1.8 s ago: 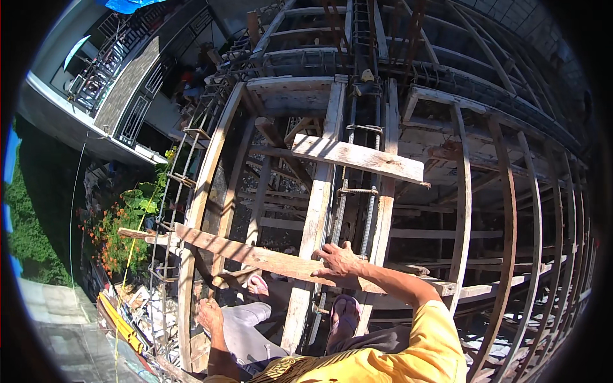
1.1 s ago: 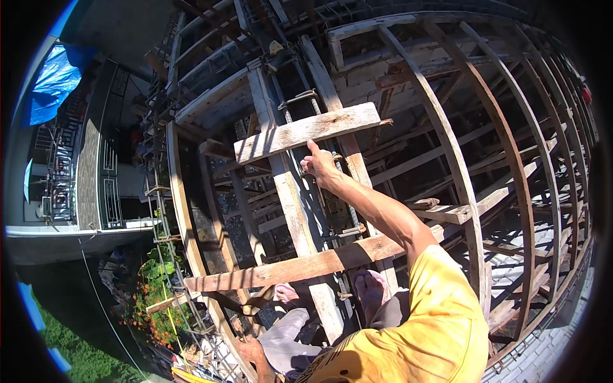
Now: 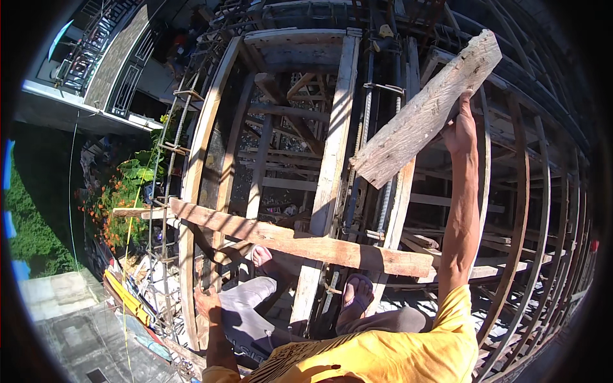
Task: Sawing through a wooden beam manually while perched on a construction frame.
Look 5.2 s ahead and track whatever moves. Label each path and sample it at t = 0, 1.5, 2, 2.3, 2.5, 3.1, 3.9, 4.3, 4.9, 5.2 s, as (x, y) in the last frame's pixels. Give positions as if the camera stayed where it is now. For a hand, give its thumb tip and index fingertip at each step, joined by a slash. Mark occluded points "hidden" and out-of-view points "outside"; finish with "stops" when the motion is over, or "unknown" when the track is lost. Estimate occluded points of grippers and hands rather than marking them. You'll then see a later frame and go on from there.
short pale wooden plank: (428, 108) (381, 122) (383, 127) (385, 122) (387, 122) (387, 126) (393, 124) (386, 129) (383, 140) (385, 143)
small white cigarette: hidden hidden hidden hidden hidden hidden hidden (381, 94) (389, 100) (389, 105)
left hand: (212, 289)/(198, 286) (213, 283)/(200, 280) (212, 287)/(209, 283) (215, 282)/(212, 275) (221, 280)/(215, 273) (253, 270)/(250, 264) (347, 134)/(331, 108) (361, 100)/(357, 80) (404, 56)/(393, 41) (399, 50)/(396, 45)
right hand: (469, 91)/(448, 87) (380, 143)/(376, 100) (377, 143)/(385, 106) (396, 144)/(405, 115) (387, 143)/(395, 115) (384, 146)/(398, 124) (344, 146)/(345, 122) (382, 117)/(382, 101) (376, 107)/(384, 101) (380, 109)/(382, 110)

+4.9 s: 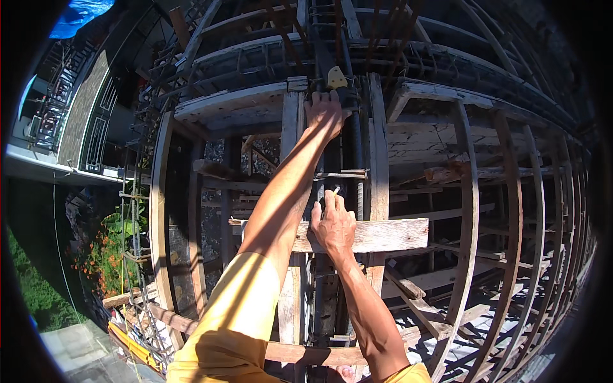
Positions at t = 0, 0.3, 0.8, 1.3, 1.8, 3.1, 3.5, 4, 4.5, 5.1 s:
short pale wooden plank: (335, 236) (337, 238) (338, 229) (338, 226) (337, 230) (341, 227) (342, 230) (341, 224) (351, 229) (349, 221)
hand saw with yellow and black handle: (334, 74) (336, 75) (223, 258) (203, 304) (200, 311) (211, 258) (217, 279) (223, 283) (240, 307) (240, 308)
left hand: (351, 114)/(334, 94) (344, 108)/(338, 100) (275, 330)/(258, 303) (229, 337)/(224, 315) (225, 352)/(223, 335) (229, 289)/(231, 280) (226, 308)/(235, 299) (240, 310)/(240, 307) (258, 331)/(260, 325) (276, 333)/(262, 323)
right hand: (320, 205)/(330, 192) (325, 205)/(328, 204) (333, 194)/(341, 186) (327, 196)/(346, 184) (330, 201)/(343, 190) (335, 202)/(347, 191) (333, 205)/(346, 195) (328, 200)/(340, 190) (339, 207)/(348, 195) (332, 201)/(340, 192)

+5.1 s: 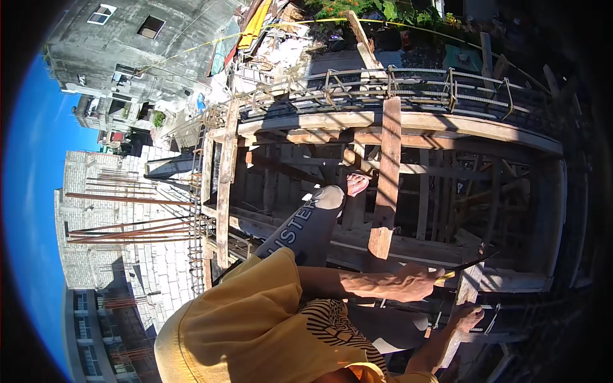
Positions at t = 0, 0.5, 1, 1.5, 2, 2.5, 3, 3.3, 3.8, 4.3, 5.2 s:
hand saw with yellow and black handle: (457, 270) (454, 274) (444, 283) (460, 286) (485, 271) (454, 277) (470, 272) (452, 278) (442, 266) (434, 269) (416, 277)
left hand: (422, 285)/(433, 274) (424, 283)/(436, 268) (413, 291)/(438, 280) (428, 292)/(452, 285) (460, 280)/(463, 277) (427, 287)/(440, 274) (444, 280)/(447, 274) (426, 285)/(427, 276) (417, 273)/(419, 263) (405, 275)/(409, 264) (391, 284)/(390, 268)

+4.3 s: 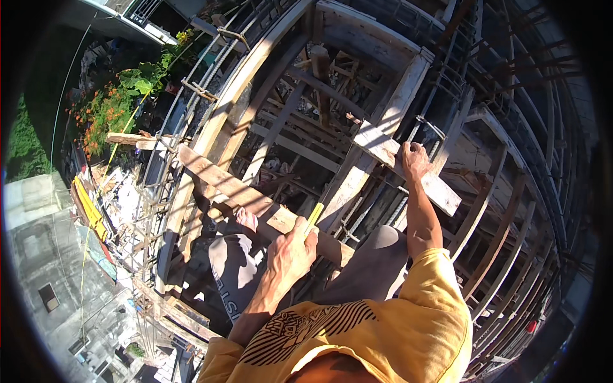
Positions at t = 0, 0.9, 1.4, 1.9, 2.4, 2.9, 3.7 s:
short pale wooden plank: (408, 167) (404, 177) (406, 178) (407, 178) (406, 179) (400, 175) (406, 177)
hand saw with yellow and black handle: (322, 201) (322, 222) (336, 199) (344, 182) (353, 160) (349, 139) (334, 206)
left hand: (314, 233)/(307, 226) (315, 252)/(302, 245) (329, 227)/(319, 223) (340, 206)/(333, 203) (356, 184)/(348, 185) (350, 167)/(348, 158) (329, 233)/(318, 232)
right hand: (408, 144)/(413, 146) (397, 152)/(413, 147) (402, 157)/(415, 151) (407, 158)/(419, 152) (404, 157)/(416, 152) (396, 154)/(408, 148) (406, 156)/(416, 151)

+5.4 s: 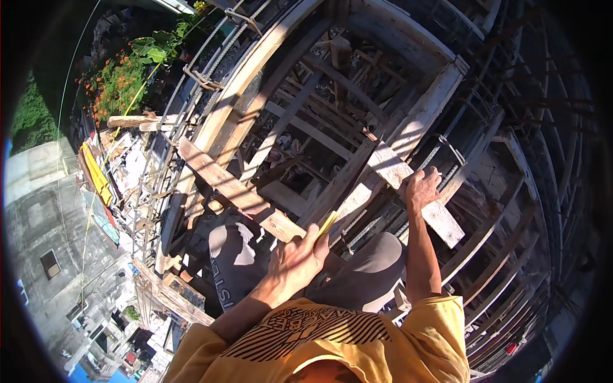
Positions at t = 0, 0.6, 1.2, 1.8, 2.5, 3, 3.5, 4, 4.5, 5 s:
hand saw with yellow and black handle: (338, 209) (331, 212) (333, 210) (335, 202) (334, 216) (331, 225) (328, 229) (330, 226) (335, 221) (340, 212)
left hand: (333, 234)/(329, 222) (319, 237)/(313, 230) (320, 237)/(315, 228) (318, 235)/(310, 234) (328, 245)/(324, 236) (325, 250)/(317, 245) (323, 252)/(315, 249) (326, 249)/(319, 243) (329, 245)/(320, 243) (335, 241)/(326, 236)

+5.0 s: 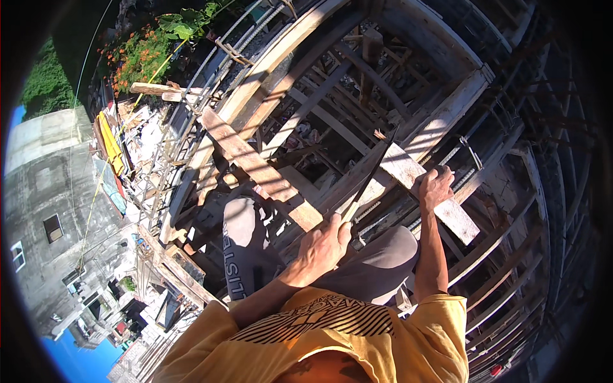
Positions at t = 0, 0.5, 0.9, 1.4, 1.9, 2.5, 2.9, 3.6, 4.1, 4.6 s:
hand saw with yellow and black handle: (359, 196) (367, 187) (382, 143) (379, 144) (383, 141) (382, 141) (351, 215) (385, 149) (369, 159) (365, 161)
left hand: (351, 224)/(342, 219) (360, 214)/(353, 207) (382, 183)/(378, 174) (374, 183)/(371, 175) (378, 175)/(376, 165) (376, 182)/(370, 171) (343, 248)/(333, 244) (379, 191)/(376, 184) (363, 183)/(358, 180) (339, 194)/(340, 180)

